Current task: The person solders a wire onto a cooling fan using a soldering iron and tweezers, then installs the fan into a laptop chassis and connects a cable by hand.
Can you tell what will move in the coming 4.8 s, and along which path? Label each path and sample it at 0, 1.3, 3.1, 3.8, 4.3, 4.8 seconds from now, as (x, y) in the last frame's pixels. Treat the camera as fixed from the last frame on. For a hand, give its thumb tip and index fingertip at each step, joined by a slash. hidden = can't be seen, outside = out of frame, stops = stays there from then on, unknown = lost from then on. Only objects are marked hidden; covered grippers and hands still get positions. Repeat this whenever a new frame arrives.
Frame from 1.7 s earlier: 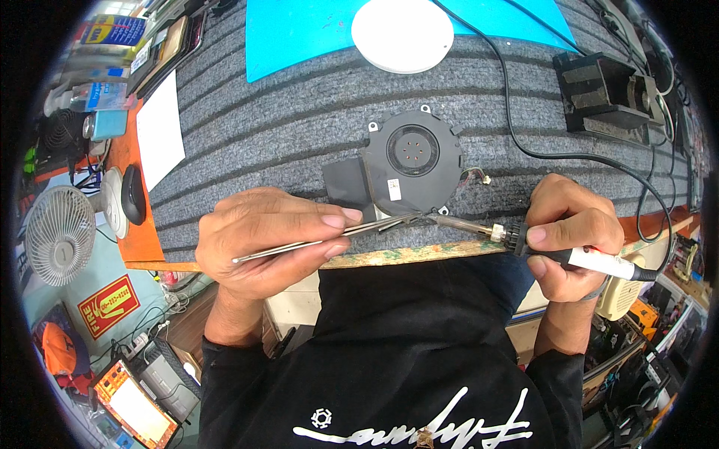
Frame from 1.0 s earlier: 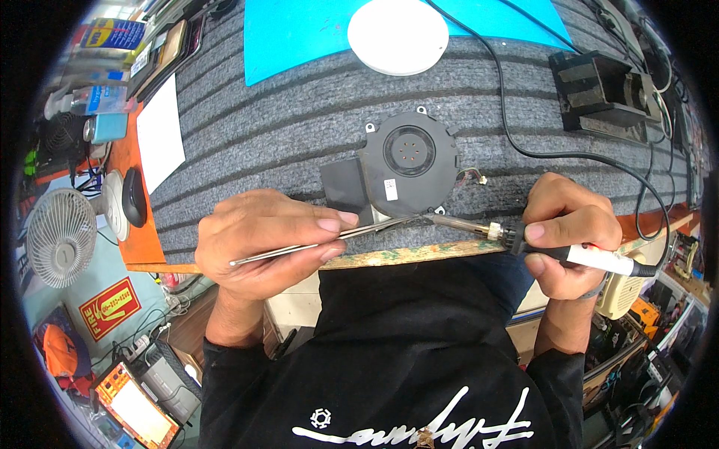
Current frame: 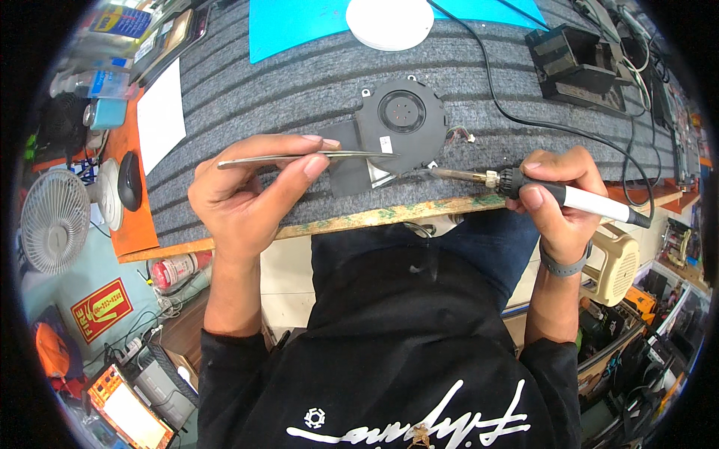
right hand: (520, 190)/(535, 176) (509, 191)/(528, 189) (510, 191)/(528, 188) (510, 191)/(530, 189) (549, 171)/(555, 170) (553, 171)/(558, 169)

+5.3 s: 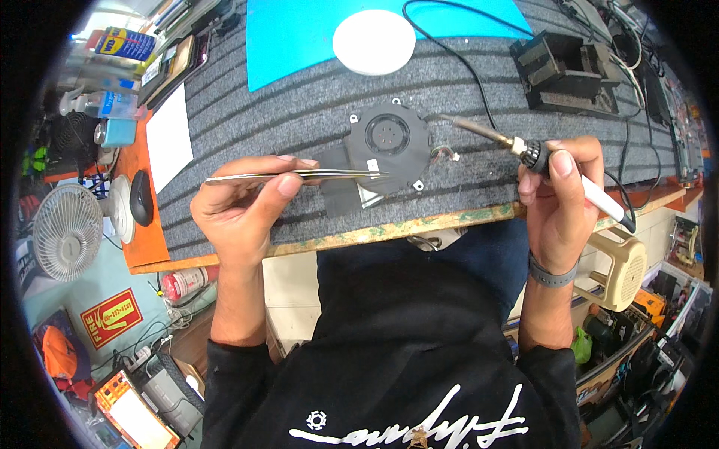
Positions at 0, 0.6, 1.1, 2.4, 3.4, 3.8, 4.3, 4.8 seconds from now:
metal tweezers: (298, 175) (277, 11) (263, 32) (254, 17) (356, 33) (360, 35) (345, 29) (264, 86)
soldering iron with black and white handle: (541, 158) (547, 126) (549, 126) (557, 127) (554, 129) (554, 129) (555, 132) (551, 126)
left hand: (290, 180)/(283, 160) (277, 9)/outside (260, 29)/(255, 16) (257, 22)/(254, 6) (364, 48)/(363, 30) (367, 51)/(368, 28) (356, 39)/(355, 21) (261, 89)/(264, 74)
right hand: (557, 159)/(557, 147) (551, 134)/(558, 114) (555, 138)/(563, 117) (567, 142)/(572, 118) (563, 142)/(572, 124) (563, 142)/(572, 124) (565, 142)/(570, 121) (563, 138)/(569, 117)

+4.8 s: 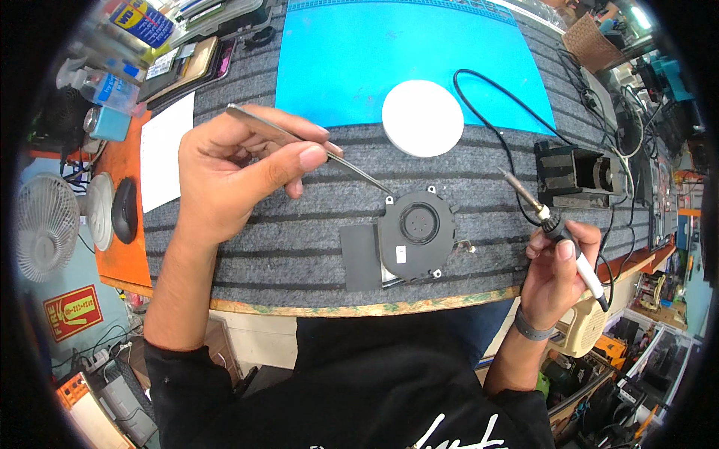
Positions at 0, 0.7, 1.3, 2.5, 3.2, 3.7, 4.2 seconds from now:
metal tweezers: (312, 147) (330, 157) (330, 151) (331, 159) (319, 173) (313, 173) (320, 173)
soldering iron with black and white handle: (557, 230) (557, 237) (493, 259) (504, 256) stops
left hand: (310, 150)/(314, 131) (333, 167)/(338, 150) (335, 163)/(340, 143) (335, 169)/(340, 151) (320, 193)/(328, 174) (313, 197)/(322, 174) (319, 195)/(327, 173)
right hand: (565, 246)/(573, 222) (566, 253)/(572, 225) (485, 277)/(504, 248) (502, 277)/(519, 244) (504, 276)/(521, 244) (502, 277)/(519, 245) (499, 276)/(516, 247)

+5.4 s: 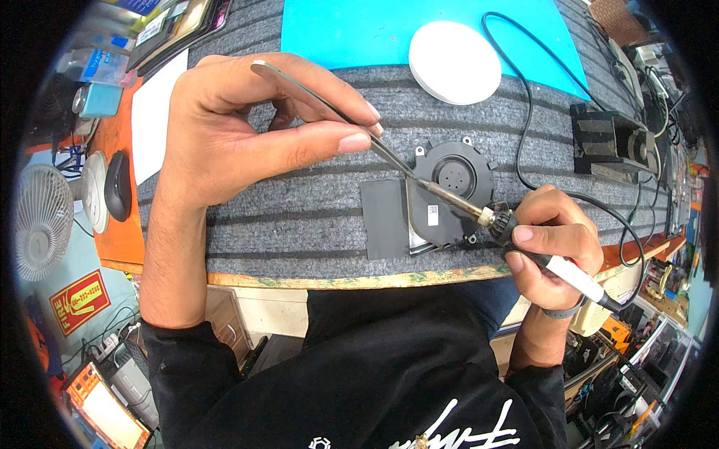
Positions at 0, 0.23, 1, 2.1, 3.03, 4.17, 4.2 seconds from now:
soldering iron with black and white handle: (517, 236) (517, 236) (516, 234) (514, 233) (533, 217) (527, 215) (527, 215)
right hand: (509, 250)/(522, 233) (510, 251)/(524, 234) (509, 249)/(522, 231) (507, 248)/(522, 232) (535, 223)/(544, 202) (529, 219)/(536, 202) (529, 219)/(535, 202)

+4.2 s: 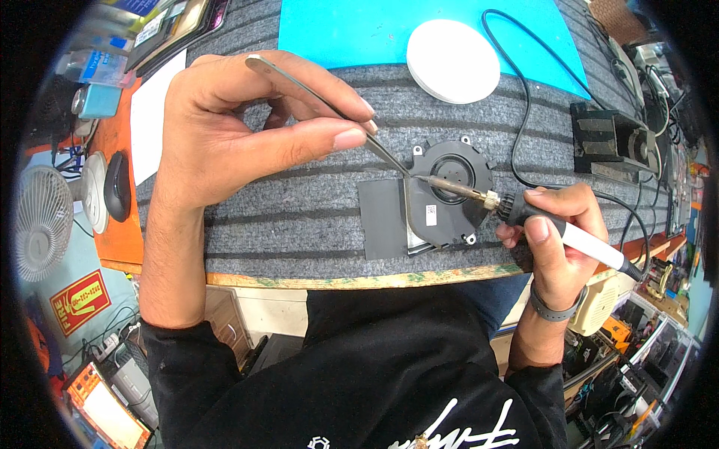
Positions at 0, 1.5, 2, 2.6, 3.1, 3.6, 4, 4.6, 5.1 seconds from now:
metal tweezers: hidden (313, 99) (313, 99) (312, 100) (313, 101) (333, 120) (333, 118) (268, 46) (262, 40)
soldering iron with black and white handle: (526, 214) (525, 215) (527, 216) (525, 215) (526, 215) (569, 197) (566, 199) (661, 213) (676, 180)
right hand: (528, 219)/(535, 202) (523, 216)/(531, 203) (526, 216)/(533, 207) (524, 215)/(533, 202) (523, 213)/(532, 201) (584, 203)/(574, 184) (578, 206)/(570, 187) (663, 233)/(660, 200) (681, 175)/(671, 171)

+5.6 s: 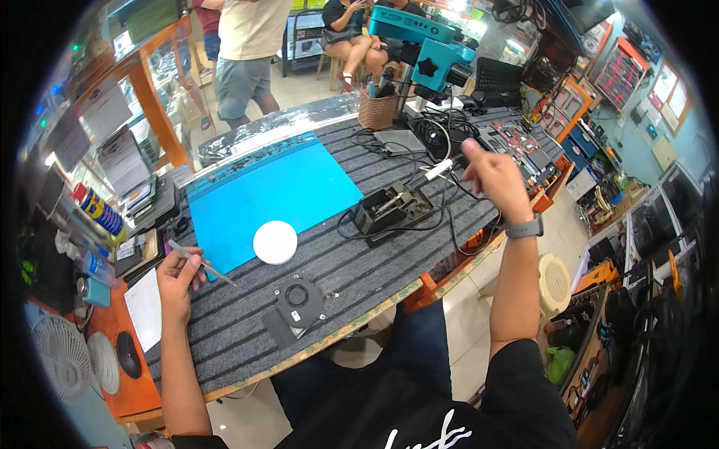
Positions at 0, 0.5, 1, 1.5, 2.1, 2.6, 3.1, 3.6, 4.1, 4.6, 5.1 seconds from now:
metal tweezers: (202, 264) (187, 283) (182, 283) (189, 286) (207, 252) (216, 266) (216, 266) (216, 266) hidden hidden hidden
black laptop cooling fan: (295, 306) (295, 306) (295, 306) (295, 306) (295, 306) (298, 316) (305, 323) (506, 183) (610, 240) (647, 249) (612, 183)
left hand: (194, 255)/(199, 252) (168, 251)/(178, 257) (164, 255)/(175, 262) (166, 253)/(171, 254) (198, 256)/(195, 253) (225, 321)/(214, 306) (306, 352)/(280, 319) (401, 199)/(379, 216) (547, 245)/(532, 251) (616, 238)/(606, 242) (611, 186)/(608, 194)
right hand: (468, 145)/(470, 181) (460, 106)/(463, 106) (438, 93)/(442, 92) (441, 87)/(440, 80) (540, 163)/(520, 155) (315, 338)/(278, 288) (344, 344)/(312, 274) (528, 210)/(509, 163) (627, 245)/(601, 227) (646, 255)/(653, 248) (619, 192)/(623, 169)

